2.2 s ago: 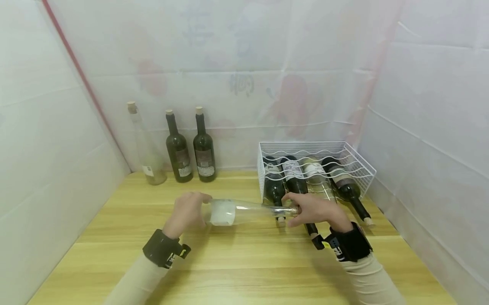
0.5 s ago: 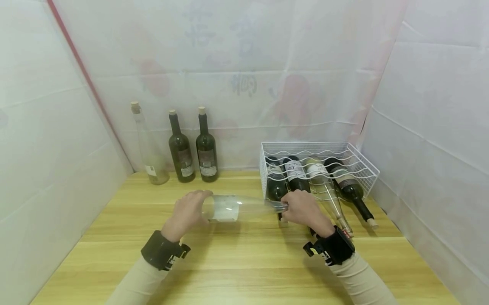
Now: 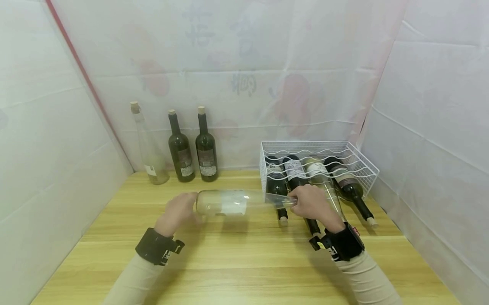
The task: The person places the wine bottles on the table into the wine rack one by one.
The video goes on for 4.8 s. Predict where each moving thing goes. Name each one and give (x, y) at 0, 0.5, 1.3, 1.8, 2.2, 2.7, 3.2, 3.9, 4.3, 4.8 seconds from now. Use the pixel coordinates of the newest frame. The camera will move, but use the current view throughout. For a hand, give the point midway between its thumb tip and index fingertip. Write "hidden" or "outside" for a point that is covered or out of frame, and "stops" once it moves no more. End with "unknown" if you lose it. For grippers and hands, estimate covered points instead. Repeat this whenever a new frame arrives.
clear glass wine bottle with white and gold label: (251, 202) (257, 194) (270, 184) (276, 180) (280, 176) (283, 173) (290, 170) (300, 165) (310, 161) (319, 158)
right hand: (303, 204) (309, 199) (325, 196) (334, 195) (332, 197) (333, 196) (340, 193) (349, 193) (356, 192) (362, 191)

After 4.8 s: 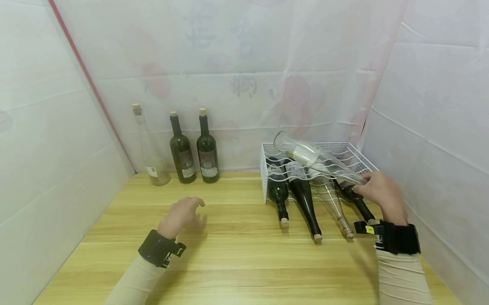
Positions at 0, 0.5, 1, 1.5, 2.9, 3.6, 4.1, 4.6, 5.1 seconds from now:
clear glass wine bottle with white and gold label: (319, 159) (328, 159) (336, 160) (343, 161) (359, 165) (362, 167) stops
right hand: (363, 192) (371, 192) (377, 193) (382, 191) (394, 199) (393, 200) (385, 202) (388, 202) (391, 200)

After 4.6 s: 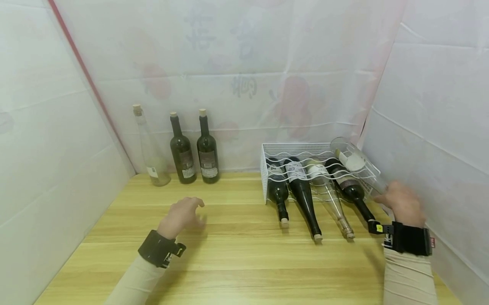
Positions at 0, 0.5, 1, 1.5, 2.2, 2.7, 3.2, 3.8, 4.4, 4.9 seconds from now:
right hand: (388, 202) (392, 200) (392, 201) (392, 202) (391, 199) (390, 198) (395, 199) (392, 193) (391, 194) (396, 200)

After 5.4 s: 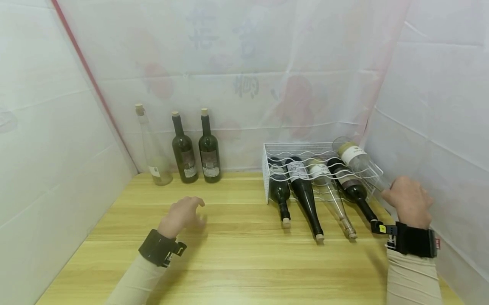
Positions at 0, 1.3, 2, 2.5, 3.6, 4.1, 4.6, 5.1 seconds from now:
dark green wine bottle with cork: (209, 150) (209, 150) (209, 150) (209, 148) (211, 151) (217, 157) (221, 177) (225, 195)
left hand: (205, 216) (207, 188) (210, 176) (213, 173) (217, 172) (212, 183) (206, 195) (202, 207)
right hand: (400, 200) (317, 201) (305, 216) stops

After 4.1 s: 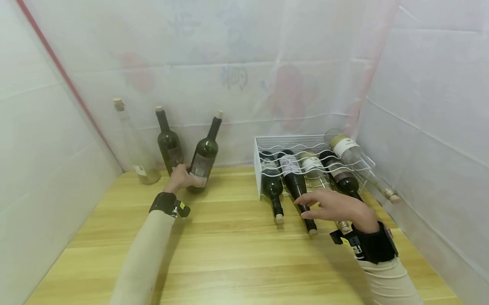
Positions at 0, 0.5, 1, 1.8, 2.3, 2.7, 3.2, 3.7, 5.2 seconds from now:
dark green wine bottle with cork: (206, 154) (211, 176) (215, 195) (221, 210) (229, 215) (231, 217) (233, 216) (232, 212) (243, 197)
left hand: (202, 181) (196, 194) (191, 208) (194, 220) (199, 224) (201, 224) (203, 223) (203, 219) (196, 222)

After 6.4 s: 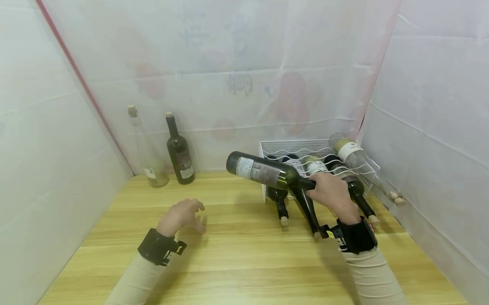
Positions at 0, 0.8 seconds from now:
dark green wine bottle with cork: (275, 175) (289, 166)
right hand: (314, 188) (326, 183)

